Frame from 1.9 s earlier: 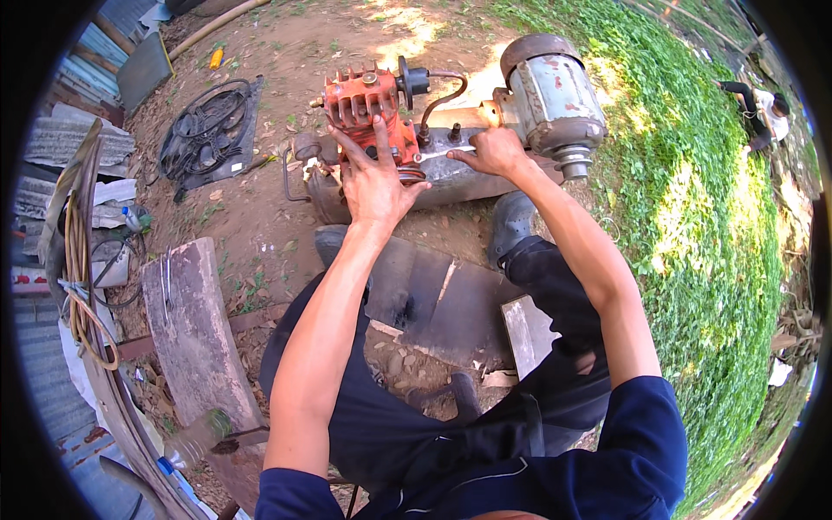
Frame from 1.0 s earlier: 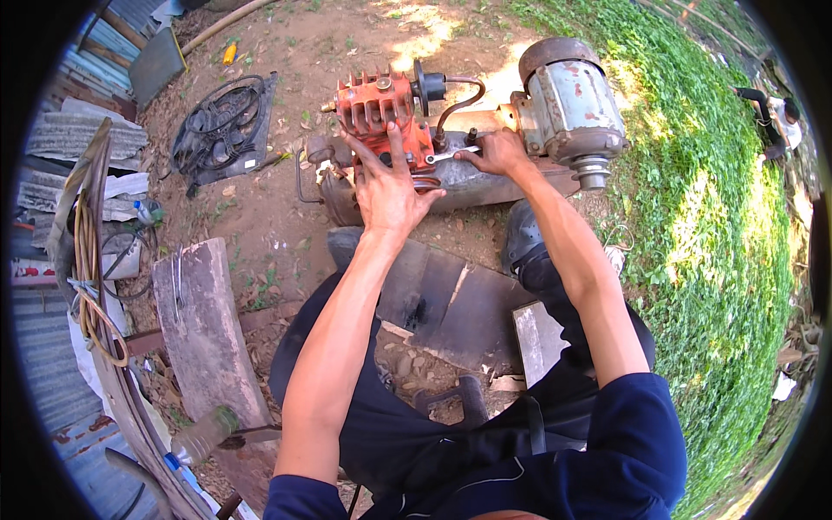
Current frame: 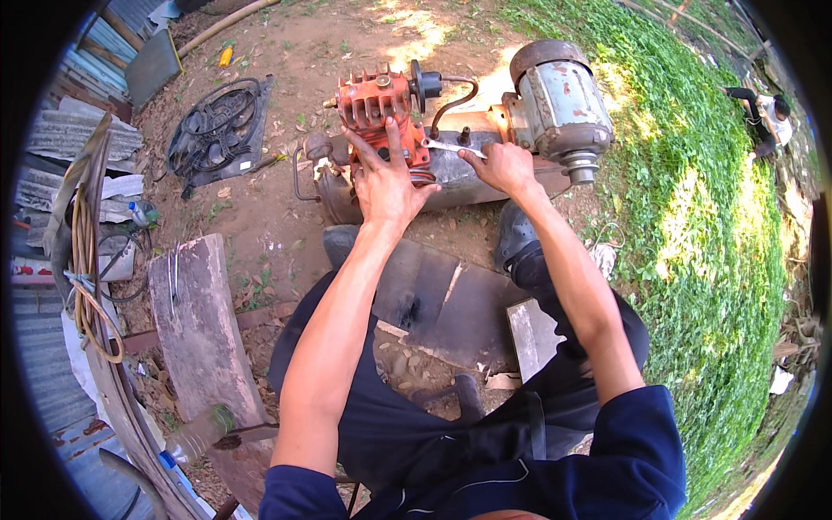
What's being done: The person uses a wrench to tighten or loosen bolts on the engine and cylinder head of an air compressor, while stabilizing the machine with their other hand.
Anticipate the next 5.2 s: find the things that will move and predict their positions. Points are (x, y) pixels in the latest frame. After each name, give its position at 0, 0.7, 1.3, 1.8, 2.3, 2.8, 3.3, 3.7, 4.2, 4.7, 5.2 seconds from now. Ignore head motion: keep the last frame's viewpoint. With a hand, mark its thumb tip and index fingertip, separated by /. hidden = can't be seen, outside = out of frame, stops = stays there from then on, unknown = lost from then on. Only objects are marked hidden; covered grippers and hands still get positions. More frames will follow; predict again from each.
silver combination wrench: (455, 148) (449, 155) (451, 158) (452, 148) (448, 151) (447, 151) (446, 152) (445, 165) (446, 169) (458, 196) (448, 156)
right hand: (461, 155)/(490, 163) (456, 159)/(481, 157) (454, 160)/(480, 162) (456, 157)/(486, 170) (454, 156)/(484, 149) (451, 156)/(481, 150) (447, 154)/(478, 145) (448, 169)/(476, 179) (450, 184)/(468, 194) (467, 206)/(475, 208) (454, 154)/(474, 148)

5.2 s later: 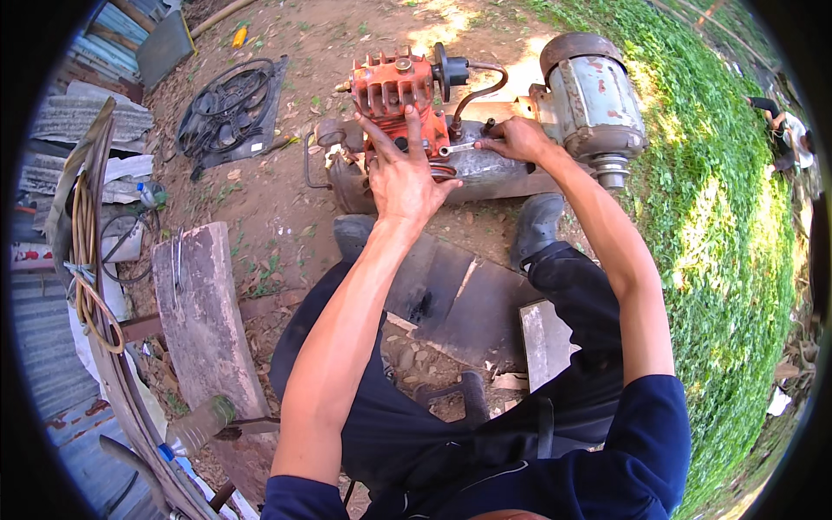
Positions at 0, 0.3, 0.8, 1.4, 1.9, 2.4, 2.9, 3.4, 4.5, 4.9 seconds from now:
silver combination wrench: (468, 147) (466, 142) (466, 142) (467, 142) (469, 158) (467, 159) (468, 140) (466, 144) (466, 164) (463, 166)
right hand: (475, 146)/(496, 140) (471, 140)/(510, 136) (468, 138)/(504, 135) (468, 147)/(497, 137) (481, 170)/(501, 173) (477, 170)/(500, 185) (482, 143)/(506, 137) (477, 146)/(507, 147) (475, 182)/(489, 187) (468, 184)/(484, 195)

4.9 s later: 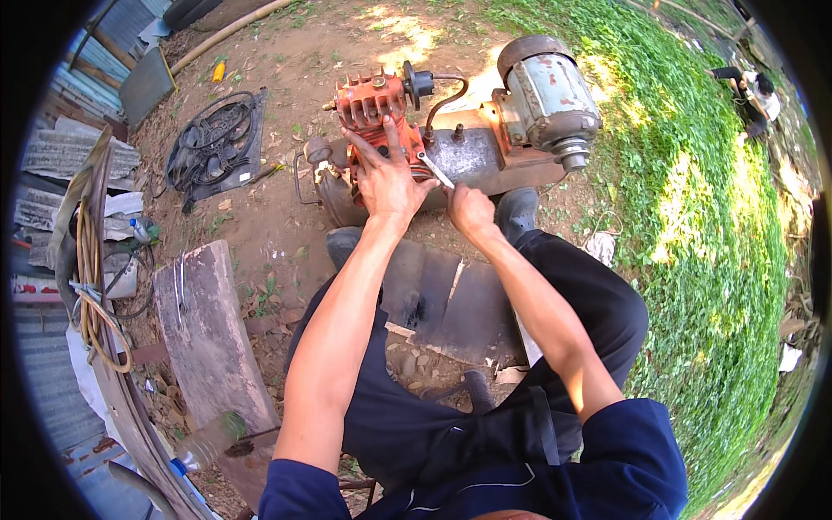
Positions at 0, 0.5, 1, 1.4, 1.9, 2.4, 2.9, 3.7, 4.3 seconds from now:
silver combination wrench: (438, 173) (438, 166) (441, 153) (438, 154) (439, 155) (432, 179) (453, 157) (440, 156) (434, 178)
right hand: (444, 188)/(460, 197) (452, 183)/(458, 196) (457, 152)/(474, 152) (451, 151)/(469, 150) (444, 158)/(471, 159) (441, 198)/(450, 206) (469, 159)/(490, 164) (452, 157)/(472, 160) (442, 196)/(454, 208)

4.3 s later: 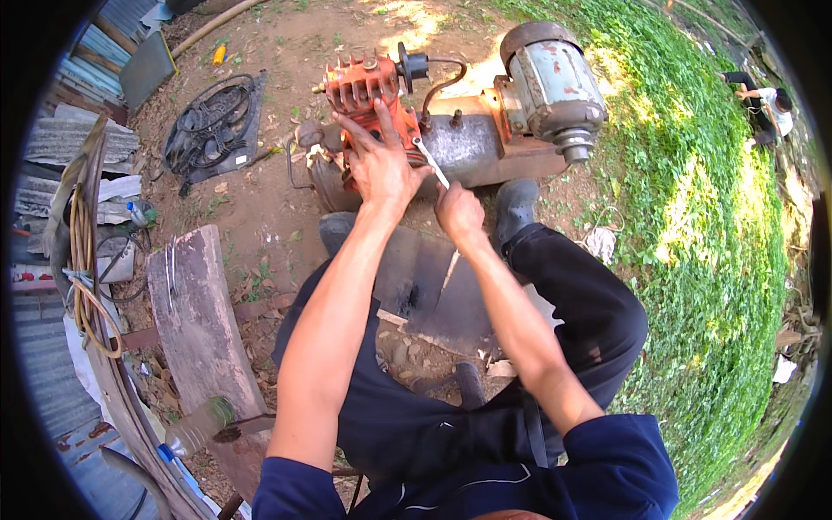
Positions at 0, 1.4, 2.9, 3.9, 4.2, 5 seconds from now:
silver combination wrench: (433, 165) (442, 144) (440, 141) (450, 124) (446, 137) (441, 141)
right hand: (439, 184)/(452, 197) (453, 148)/(474, 150) (452, 144)/(473, 145) (460, 131)/(490, 142) (459, 141)/(483, 139) (447, 146)/(474, 151)

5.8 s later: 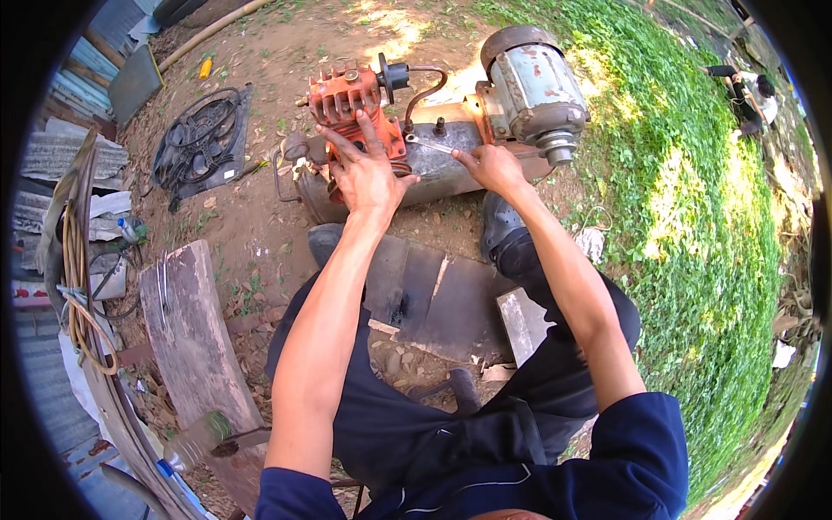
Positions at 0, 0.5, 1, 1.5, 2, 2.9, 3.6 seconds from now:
silver combination wrench: (437, 147) (424, 150) (423, 162) (411, 173) (432, 147) (420, 150) (421, 153)
right hand: (453, 155)/(475, 166) (439, 151)/(465, 152) (433, 174)/(452, 185) (417, 190)/(411, 213) (443, 160)/(456, 186) (433, 152)/(457, 146) (429, 157)/(460, 169)

